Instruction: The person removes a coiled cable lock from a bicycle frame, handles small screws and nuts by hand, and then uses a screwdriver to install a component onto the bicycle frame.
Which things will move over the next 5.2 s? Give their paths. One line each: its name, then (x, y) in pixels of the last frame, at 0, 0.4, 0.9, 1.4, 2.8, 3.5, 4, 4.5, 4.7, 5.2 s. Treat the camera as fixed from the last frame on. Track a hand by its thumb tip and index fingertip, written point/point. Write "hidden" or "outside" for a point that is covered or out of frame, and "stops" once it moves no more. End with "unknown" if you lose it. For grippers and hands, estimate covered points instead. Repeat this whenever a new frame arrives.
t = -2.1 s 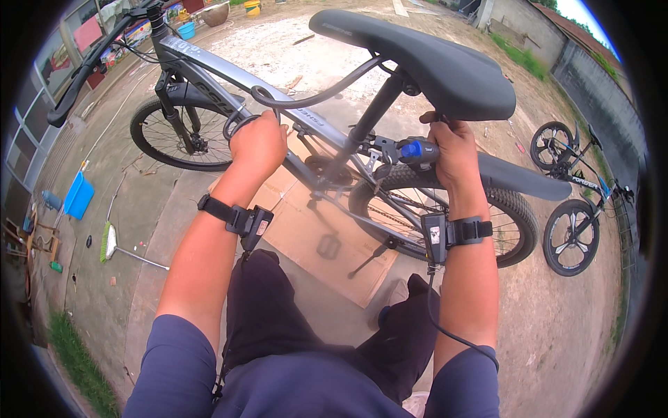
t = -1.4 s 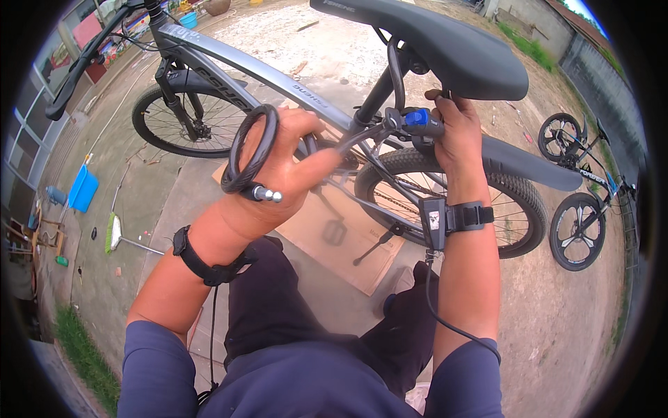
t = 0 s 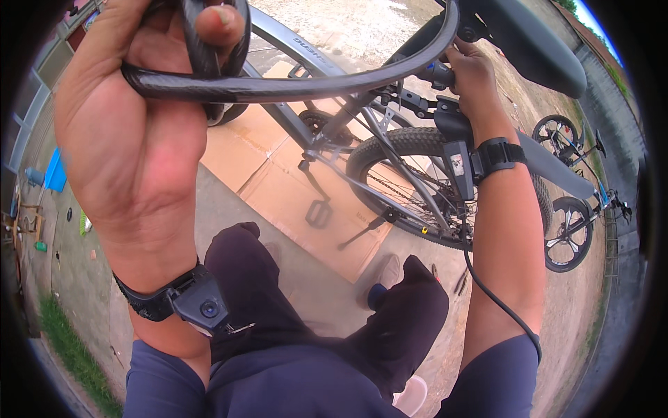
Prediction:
black coiled cable lock with keys: (324, 88) (336, 142) (333, 151) (349, 115) (419, 40) (400, 52) (401, 48) (363, 56) (361, 61) (320, 72)
left hand: outside (273, 138)/(228, 107) (277, 197)/(264, 150) (287, 91)/(271, 50) (447, 38)/outside (366, 110)/(350, 41) (323, 90)/(317, 77) (180, 10)/(197, 6) (173, 47)/(189, 46) (115, 169)/(128, 168)
right hand: (445, 41)/(439, 39) (440, 36)/(443, 53) (450, 42)/(451, 51) (426, 54)/(416, 50) (446, 12)/(409, 5) (437, 17)/(405, 7) (430, 47)/(422, 33) (443, 56)/(442, 55) (444, 58)/(447, 58) (472, 50)/(475, 40)

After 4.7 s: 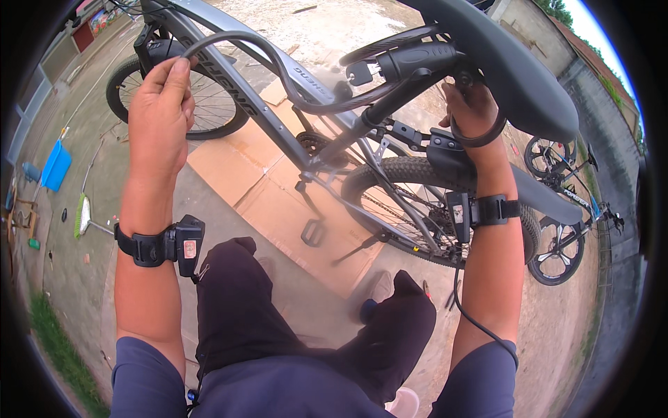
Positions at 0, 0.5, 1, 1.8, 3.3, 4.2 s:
black coiled cable lock with keys: (365, 92) (327, 101) (392, 153) (404, 123) (433, 95) (387, 114)
left hand: (188, 64)/(202, 65) (121, 177)/(134, 177) (171, 214)/(217, 216) (356, 206)/(349, 188) (392, 89)/(419, 45) (332, 164)/(335, 136)
right hand: (443, 88)/(445, 87) (470, 80)/(473, 69) (459, 83)/(465, 69) (430, 151)/(431, 138) (440, 74)/(435, 60) (441, 69)/(436, 68)

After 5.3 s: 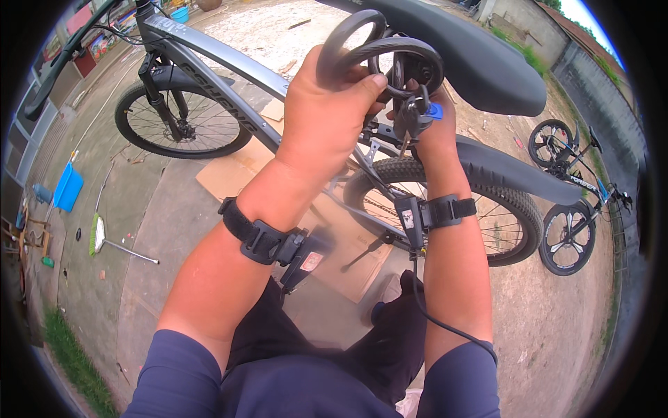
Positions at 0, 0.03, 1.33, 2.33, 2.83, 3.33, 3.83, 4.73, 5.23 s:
black coiled cable lock with keys: (391, 63) (392, 61) (403, 77) (403, 88) (399, 85) (415, 83) (347, 121) (384, 43) (366, 78)
left hand: (381, 80)/(369, 67) (381, 80)/(370, 68) (373, 81)/(387, 39) (385, 102)/(378, 109) (382, 93)/(375, 74) (363, 73)/(382, 37) (287, 206)/(258, 212) outside (323, 153)/(309, 165)
right hand: (408, 79)/(403, 79) (408, 79)/(402, 79) (412, 84)/(400, 73) (415, 75)/(422, 49) (417, 77)/(417, 56) (423, 70)/(420, 54) (416, 73)/(417, 57) (414, 93)/(410, 85) (419, 91)/(406, 89)

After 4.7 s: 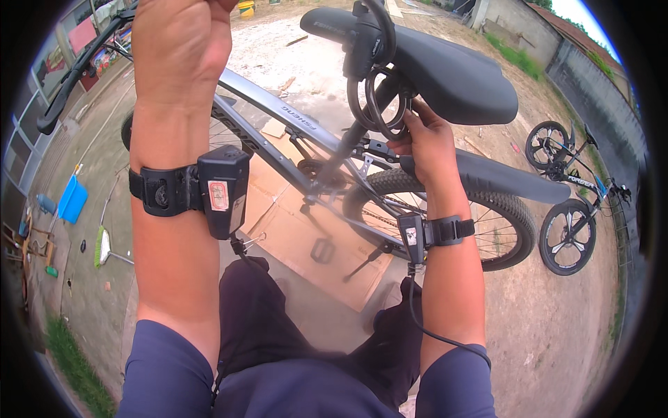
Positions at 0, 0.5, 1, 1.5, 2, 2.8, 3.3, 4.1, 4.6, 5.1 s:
black coiled cable lock with keys: (374, 68) (361, 100) (359, 107) (359, 122) (364, 125) (374, 103) (363, 117) (363, 124) (382, 103) (376, 98)
left hand: outside (323, 169)/(311, 180) (357, 226)/(375, 217) (327, 198)/(343, 185) (369, 188)/(376, 167) (385, 174)/(378, 158) (354, 170)/(357, 167) (360, 159)/(351, 113) (390, 120)/(363, 89) (364, 146)/(359, 131)
right hand: (406, 110)/(403, 102) (410, 108)/(399, 106) (382, 188)/(379, 166) (337, 230)/(326, 227) (352, 215)/(339, 177) (365, 218)/(338, 225) (402, 59)/(437, 48) (414, 70)/(428, 50) (416, 63)/(430, 49) (423, 63)/(436, 46)

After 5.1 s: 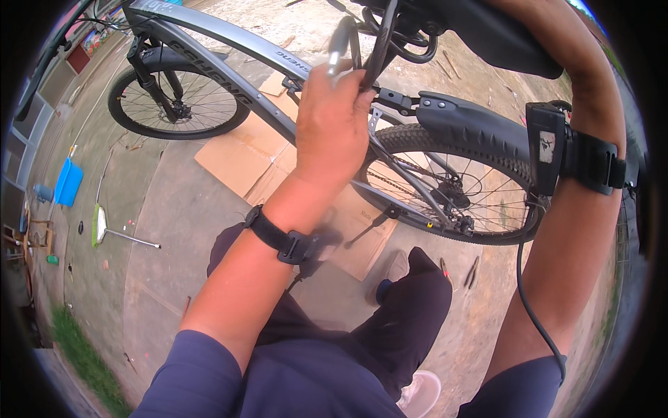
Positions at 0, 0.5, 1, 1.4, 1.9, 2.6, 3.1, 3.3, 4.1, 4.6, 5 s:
black coiled cable lock with keys: (384, 37) (382, 39) (393, 41) (392, 39) (378, 54) (390, 49) (403, 53) (395, 49) (389, 53) (380, 49) (364, 52)
left hand: (369, 92)/(364, 75) (366, 77)/(379, 77) (408, 91)/(392, 55) (375, 81)/(367, 58) (330, 66)/(345, 69) (349, 74)/(360, 80) (390, 81)/(375, 69) (362, 67)/(366, 64) (344, 52)/(355, 58) (390, 116)/(360, 86) (270, 82)/(308, 85)
right hand: outside outside outside outside (569, 42)/(558, 23) (406, 127)/(413, 111) (425, 95)/(441, 89) (420, 83)/(438, 70) (398, 78)/(427, 63) (386, 77)/(418, 67) (419, 69)/(439, 61)

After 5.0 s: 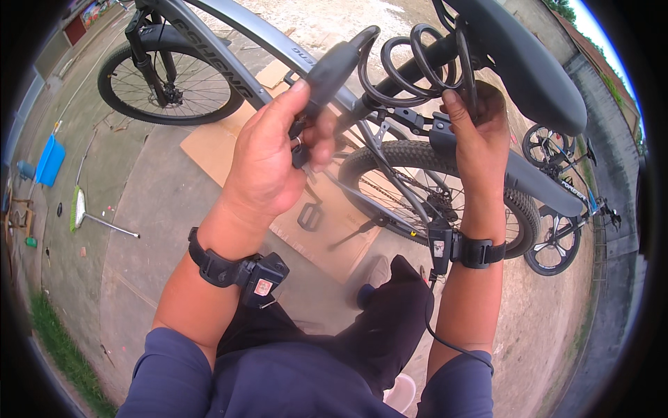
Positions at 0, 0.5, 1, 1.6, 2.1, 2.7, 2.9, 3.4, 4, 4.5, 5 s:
black coiled cable lock with keys: (397, 68) (406, 56) (429, 59) (435, 67) (431, 73) (436, 85) (422, 83) (402, 60) (416, 64) (426, 70) (422, 66)
left hand: (295, 83)/(333, 92) (308, 29)/(328, 42) (385, 15)/(386, 38) (434, 37)/(434, 53) (436, 24)/(445, 47) (386, 52)/(390, 62) (375, 136)/(385, 112) (344, 43)/(365, 49) (418, 33)/(423, 46) (373, 54)/(387, 67) (439, 109)/(438, 112)
right hand: (446, 94)/(463, 88) (447, 96)/(467, 74) (448, 98)/(456, 75) (483, 111)/(482, 82) (460, 89)/(447, 72) (448, 163)/(465, 128) (419, 164)/(426, 121) (449, 120)/(445, 103) (453, 62)/(444, 64) (474, 126)/(466, 116) (414, 152)/(432, 130)

